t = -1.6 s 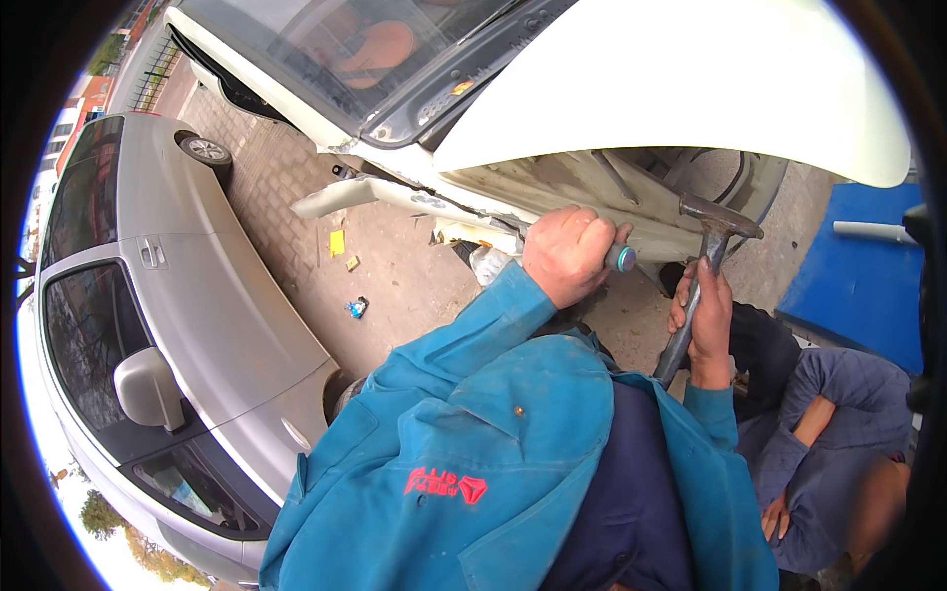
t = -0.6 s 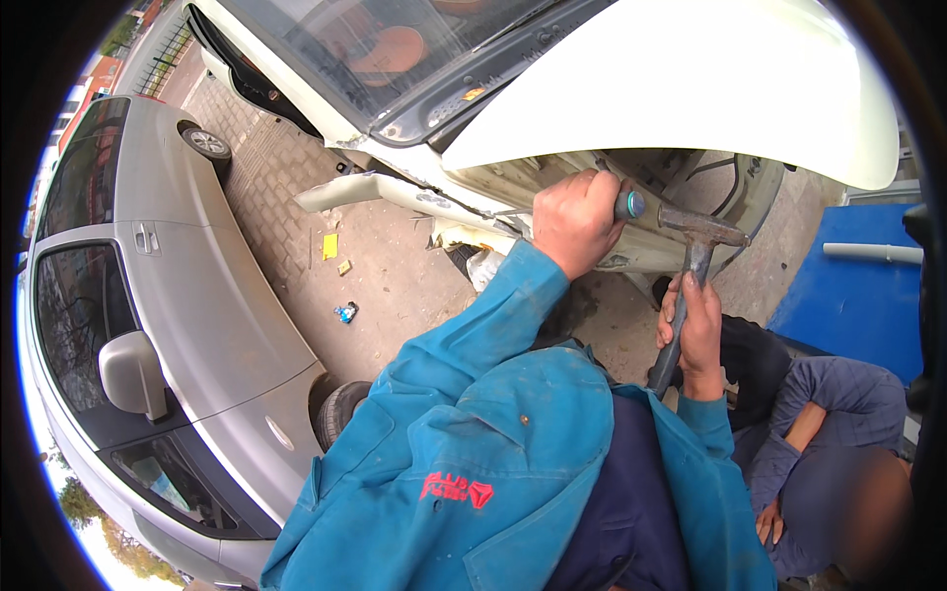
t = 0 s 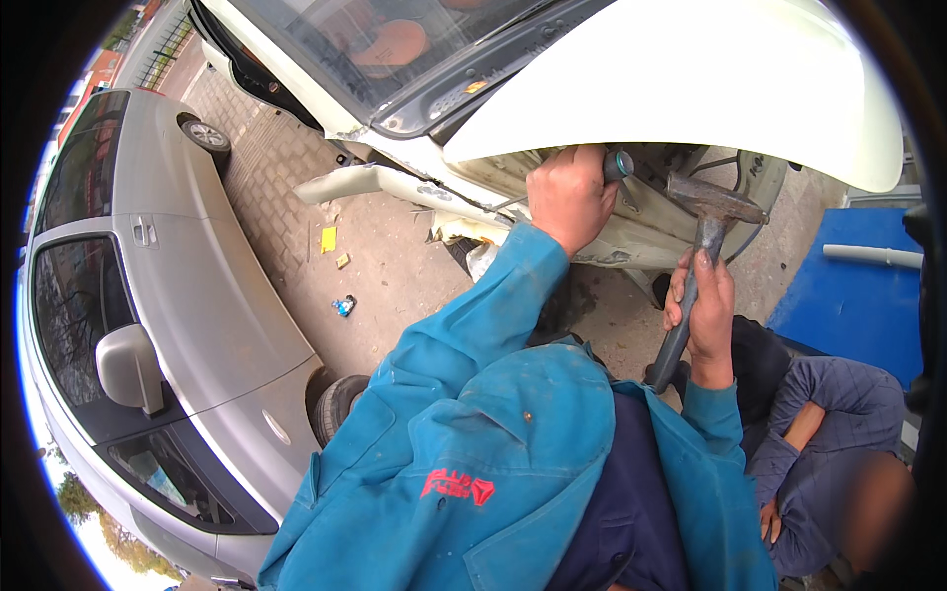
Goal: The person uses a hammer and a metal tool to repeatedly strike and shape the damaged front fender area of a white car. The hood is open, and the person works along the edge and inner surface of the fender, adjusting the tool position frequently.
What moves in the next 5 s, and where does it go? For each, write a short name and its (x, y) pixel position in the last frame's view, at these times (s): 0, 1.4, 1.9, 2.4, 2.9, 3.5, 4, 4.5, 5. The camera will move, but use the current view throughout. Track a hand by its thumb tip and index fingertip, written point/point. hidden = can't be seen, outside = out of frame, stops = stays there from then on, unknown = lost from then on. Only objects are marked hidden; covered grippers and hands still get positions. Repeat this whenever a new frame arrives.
steel hammer with dark handle: (704, 251) (657, 248) (651, 278) (668, 314) (690, 320) (689, 296) (693, 290) (749, 314) (769, 316)
long screwdriver with teal-capped handle: (570, 180) (561, 177) (557, 200) (591, 256) (597, 261) (599, 242) (594, 226) (594, 222) (591, 218)
left hand: (612, 172)/(598, 163) (584, 175)/(573, 165) (581, 196)/(565, 190) (633, 272)/(623, 260) (631, 274)/(630, 268) (625, 250)/(630, 241) (627, 239)/(629, 225) (630, 228)/(623, 218) (627, 220)/(619, 215)
right hand: (703, 250)/(683, 262) (646, 244)/(641, 266) (638, 276)/(625, 292) (668, 305)/(648, 316) (694, 312)/(673, 319) (689, 290)/(671, 300) (690, 287)/(672, 296) (753, 310)/(726, 303) (769, 314)/(741, 306)

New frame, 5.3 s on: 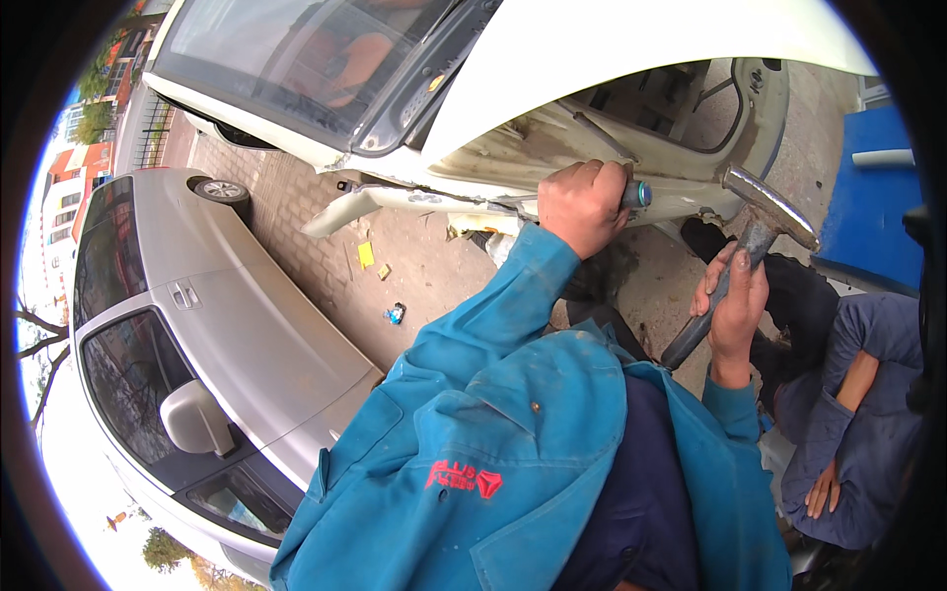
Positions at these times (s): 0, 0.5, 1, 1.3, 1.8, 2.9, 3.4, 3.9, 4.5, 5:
steel hammer with dark handle: (749, 251) (736, 253) (785, 265) (703, 244) (729, 246) (659, 306) (592, 334) (583, 326) stops
long screwdriver with teal-capped handle: (583, 197) (584, 194) (586, 195) (586, 195) (585, 196) (401, 212) (388, 173) (400, 161) (413, 149) (420, 145)
left hand: (625, 186)/(614, 184) (628, 181)/(611, 184) (626, 182)/(613, 183) (626, 180)/(612, 182) (619, 190)/(618, 180) (403, 179)/(406, 187) (355, 132)/(368, 144) (370, 123)/(380, 130) (364, 105)/(374, 111) (373, 106)/(379, 110)
right hand: (745, 250)/(723, 254) (733, 260)/(712, 263) (781, 271)/(754, 266) (705, 250)/(695, 259) (720, 250)/(710, 258) (635, 316)/(636, 322) (567, 344)/(572, 356) (560, 336)/(565, 349) (567, 330)/(573, 344) (568, 334)/(572, 346)

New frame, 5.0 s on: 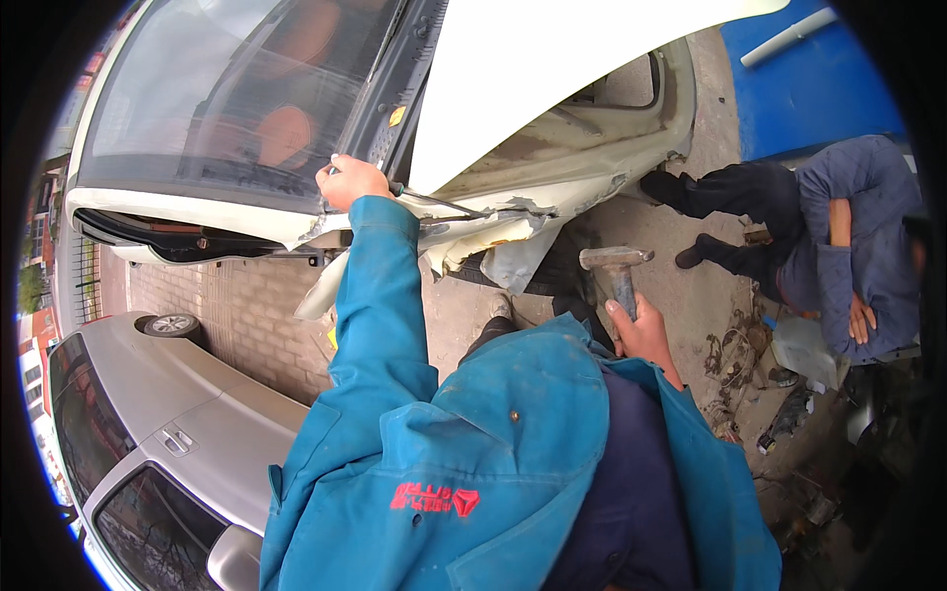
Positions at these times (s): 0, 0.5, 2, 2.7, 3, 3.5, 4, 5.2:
steel hammer with dark handle: (621, 287) (613, 300) (616, 306) (604, 309) (609, 304) (615, 310) (619, 310) (629, 294)
long screwdriver with teal-capped handle: (389, 188) (377, 203) (385, 205) (391, 220) (395, 216) (360, 217) (462, 243) (542, 217)
left hand: (332, 160)/(335, 165) (326, 176)/(329, 185) (326, 184)/(330, 184) (322, 204)/(327, 201) (325, 188)/(332, 185) (278, 207)/(285, 204) (416, 216)/(408, 199) (521, 170)/(512, 159)
right hand: (610, 303)/(614, 315) (601, 317)/(613, 324) (605, 323)/(610, 330) (596, 328)/(606, 332) (600, 323)/(609, 327) (605, 327)/(615, 330) (610, 326)/(618, 329) (621, 312)/(632, 319)

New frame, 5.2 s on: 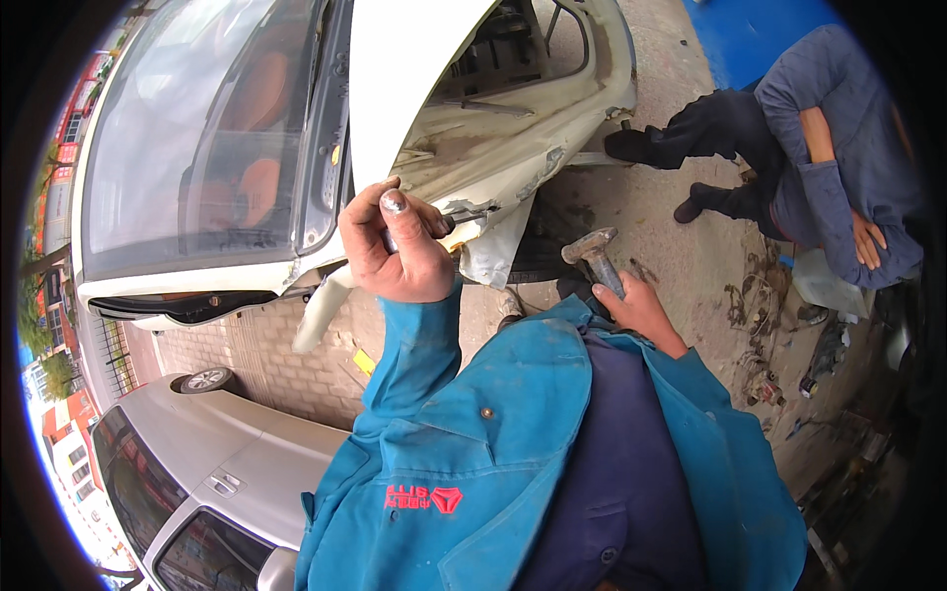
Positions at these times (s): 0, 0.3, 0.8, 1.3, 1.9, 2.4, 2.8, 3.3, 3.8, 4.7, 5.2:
steel hammer with dark handle: (602, 267) (600, 270) (594, 275) (593, 290) (604, 281) (630, 271) (634, 267) (632, 282) (613, 284) (646, 209) (649, 182)
long screwdriver with teal-capped handle: (429, 228) (435, 221) (446, 159) (502, 141) (464, 123) (450, 126) (440, 125) (494, 121) (487, 123) (578, 208) (582, 181)
left hand: (391, 194)/(390, 183) (400, 181)/(401, 170) (451, 110)/(451, 111) (532, 100)/(522, 103) (472, 67)/(475, 62) (456, 64)/(455, 63) (447, 66)/(446, 67) (505, 51)/(503, 46) (498, 56)/(497, 54) (630, 179)/(619, 183) (628, 148)/(612, 157)
right hand: (596, 288)/(613, 291) (592, 291)/(609, 294) (584, 296)/(604, 301) (582, 309)/(601, 313) (598, 300)/(614, 299) (625, 285)/(636, 292) (628, 281)/(638, 291) (624, 295)/(635, 300) (604, 300)/(619, 301) (635, 217)/(643, 230) (637, 193)/(646, 203)

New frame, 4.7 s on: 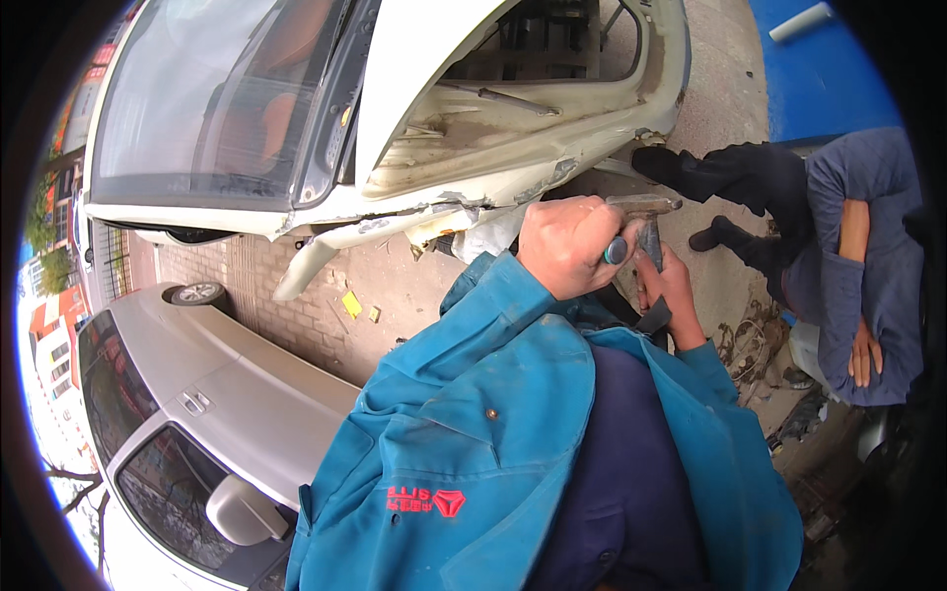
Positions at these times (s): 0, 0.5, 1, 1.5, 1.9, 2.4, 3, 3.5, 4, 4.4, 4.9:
steel hammer with dark handle: (650, 244) (661, 217) (667, 212) (662, 208) (656, 207) (663, 207) (714, 182) (696, 167) (676, 159) (679, 160) (677, 195)
long screwdriver with teal-capped handle: (565, 239) (580, 209) (589, 200) (580, 197) (561, 187) (552, 178) (551, 161) (546, 161) (533, 161) (532, 164) (544, 249)
left hand: (631, 222)/(615, 225) (641, 186)/(620, 193) (646, 175)/(623, 183) (635, 167)/(611, 180) (619, 160)/(589, 171) (603, 154)/(577, 165) (593, 129)/(570, 136) (587, 127)/(568, 137) (572, 134)/(554, 137) (572, 135)/(552, 141) (602, 260)/(587, 254)
right hand: (635, 249)/(640, 264) (645, 226)/(652, 237) (653, 220)/(658, 233) (648, 219)/(655, 230) (643, 218)/(650, 231) (650, 220)/(653, 230) (696, 196)/(686, 198) (679, 178)/(674, 186) (665, 169)/(657, 179) (664, 170)/(660, 184) (666, 206)/(666, 224)

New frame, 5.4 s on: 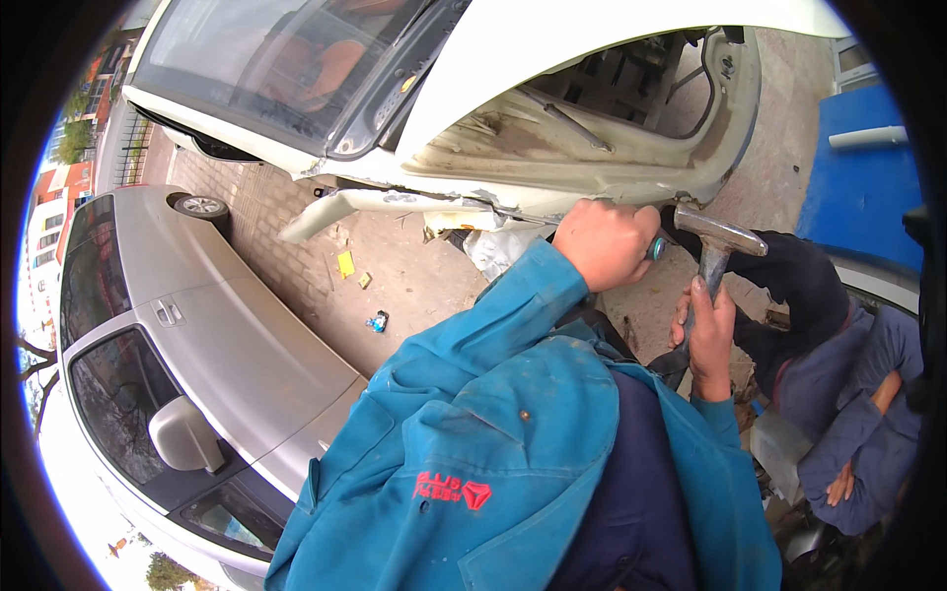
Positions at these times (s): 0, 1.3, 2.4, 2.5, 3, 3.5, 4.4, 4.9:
steel hammer with dark handle: (710, 272) (706, 278) (741, 278) (756, 289) (685, 261) (725, 283) (709, 289) (710, 289)
long screwdriver with teal-capped handle: (595, 233) (590, 227) (584, 208) (584, 209) (580, 207) (556, 265) (578, 224) (555, 271)
left hand: (640, 250)/(632, 231) (632, 240)/(631, 222) (631, 203)/(625, 194) (630, 203)/(625, 196) (621, 212)/(614, 197) (604, 270)/(587, 279) (620, 233)/(615, 218) (595, 296)/(593, 291)
right hand: (696, 278)/(687, 292) (692, 288)/(683, 298) (726, 277)/(712, 280) (744, 285)/(727, 282) (665, 265)/(663, 273) (714, 282)/(702, 293) (694, 295)/(683, 303) (697, 294)/(686, 303)

